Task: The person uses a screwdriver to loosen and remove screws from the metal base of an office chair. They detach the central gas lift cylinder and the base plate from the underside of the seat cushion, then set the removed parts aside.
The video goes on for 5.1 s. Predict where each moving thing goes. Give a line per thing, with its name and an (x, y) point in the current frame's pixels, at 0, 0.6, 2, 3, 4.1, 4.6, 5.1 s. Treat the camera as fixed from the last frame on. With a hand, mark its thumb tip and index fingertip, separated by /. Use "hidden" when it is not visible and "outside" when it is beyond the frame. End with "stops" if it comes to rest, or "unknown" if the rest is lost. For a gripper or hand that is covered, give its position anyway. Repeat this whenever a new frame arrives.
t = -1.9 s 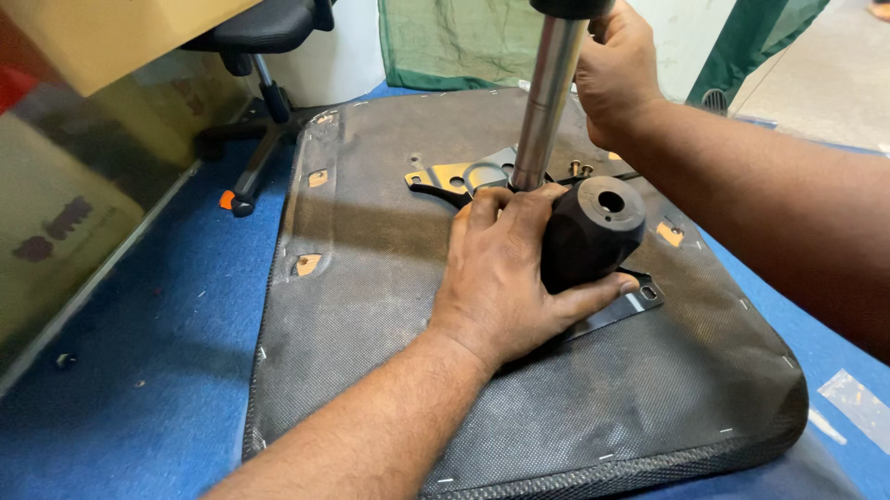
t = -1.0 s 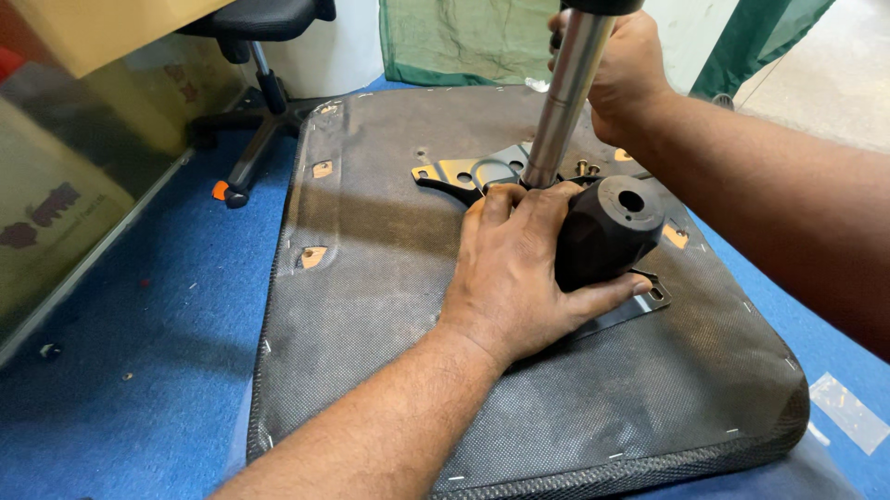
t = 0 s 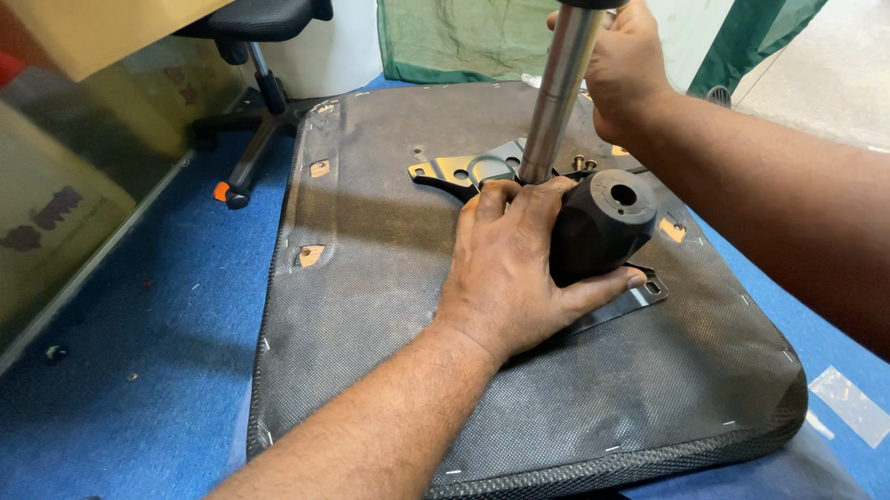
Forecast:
black-handled screwdriver: hidden hidden (521, 120) (520, 118) (514, 121) (566, 71) (537, 100)
right hand: (557, 17)/(568, 11) (563, 16)/(566, 15) (521, 145)/(525, 116) (526, 142)/(530, 137) (522, 143)/(523, 137) (555, 98)/(562, 104) (536, 124)/(544, 132)

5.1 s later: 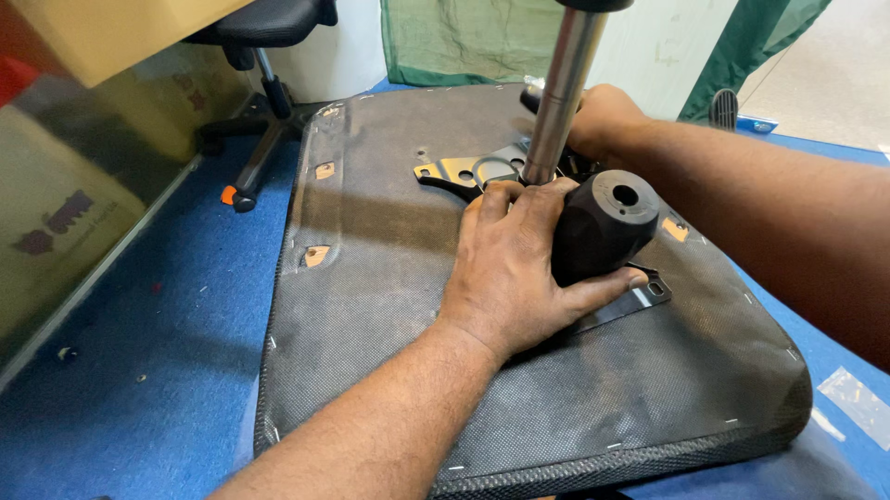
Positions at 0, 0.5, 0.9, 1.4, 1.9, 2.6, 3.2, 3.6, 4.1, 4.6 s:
black-handled screwdriver: (542, 104) (540, 108) (555, 128) (667, 47) (748, 189) (759, 212) (818, 228) (813, 293) (854, 231) (865, 253)
chair base with gas lift and metal plate: (542, 206) (544, 211) (559, 205) (568, 212) (583, 223) (639, 240) (882, 191) hidden outside (429, 71)
black seat cushion: (515, 292) (515, 292) (515, 292) (515, 292) (515, 292) (552, 271) (610, 267) (668, 255) (662, 255) (652, 248)
left hand: (640, 285)/(565, 184) (635, 283)/(565, 183) (640, 282)/(569, 178) (615, 256)/(569, 179) (574, 242)/(534, 166) (596, 254)/(545, 173) (727, 197)/(630, 108) outside outside (364, 39)/(414, 26)
right hand: (541, 128)/(550, 136) (558, 146)/(560, 129) (564, 161)/(575, 162) outside/(641, 28) (784, 134)/(716, 156) (749, 177)/(735, 197) (800, 197)/(778, 207) (846, 199)/(826, 184) (840, 200)/(820, 209) (843, 220)/(821, 229)

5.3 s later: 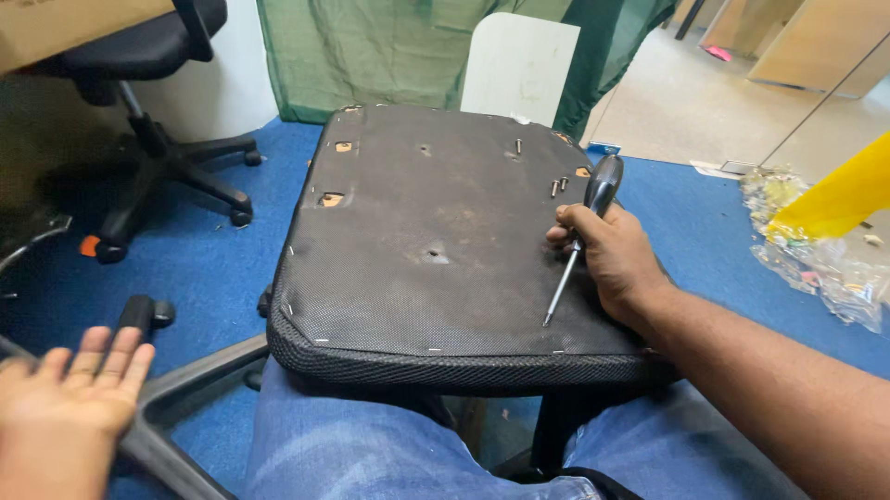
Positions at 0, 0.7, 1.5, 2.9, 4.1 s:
black-handled screwdriver: (585, 226) (474, 266) (376, 238) (364, 232) (341, 206)
chair base with gas lift and metal plate: (90, 410) outside stops
black seat cushion: (459, 239) (403, 265) (385, 253) stops
bunch of metal screws: (558, 186) (558, 186) (460, 174) hidden (448, 150)
left hand: (40, 394)/(90, 403) (263, 309)/(215, 215) (405, 270)/(369, 212) (400, 266)/(353, 210) (369, 172)/(411, 176)
right hand: (566, 208)/(560, 215) (445, 257)/(465, 225) (427, 187)/(462, 140) (408, 206)/(443, 216) (489, 87)/(465, 122)

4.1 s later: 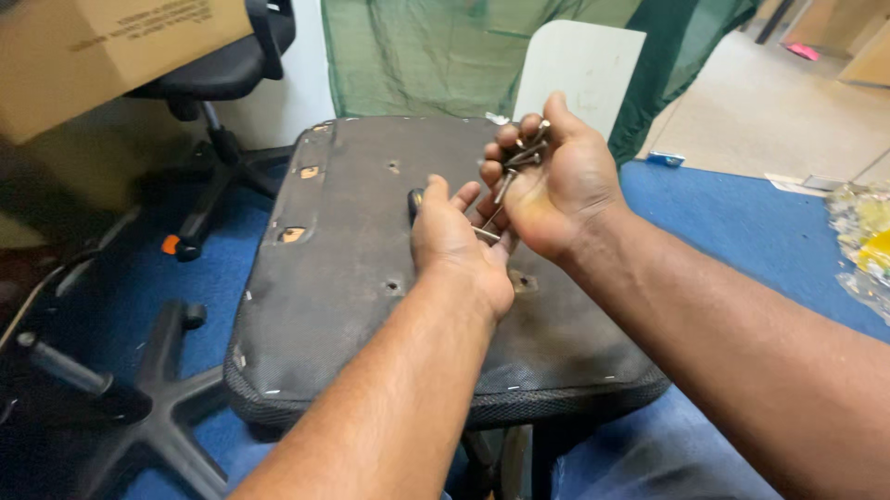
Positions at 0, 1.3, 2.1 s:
black seat cushion: (445, 253) (418, 226) (408, 231)
left hand: (436, 179)/(475, 184) outside (189, 338)/(147, 318)
right hand: (562, 96)/(537, 131) (353, 402)/(312, 298) (354, 411)/(349, 285)

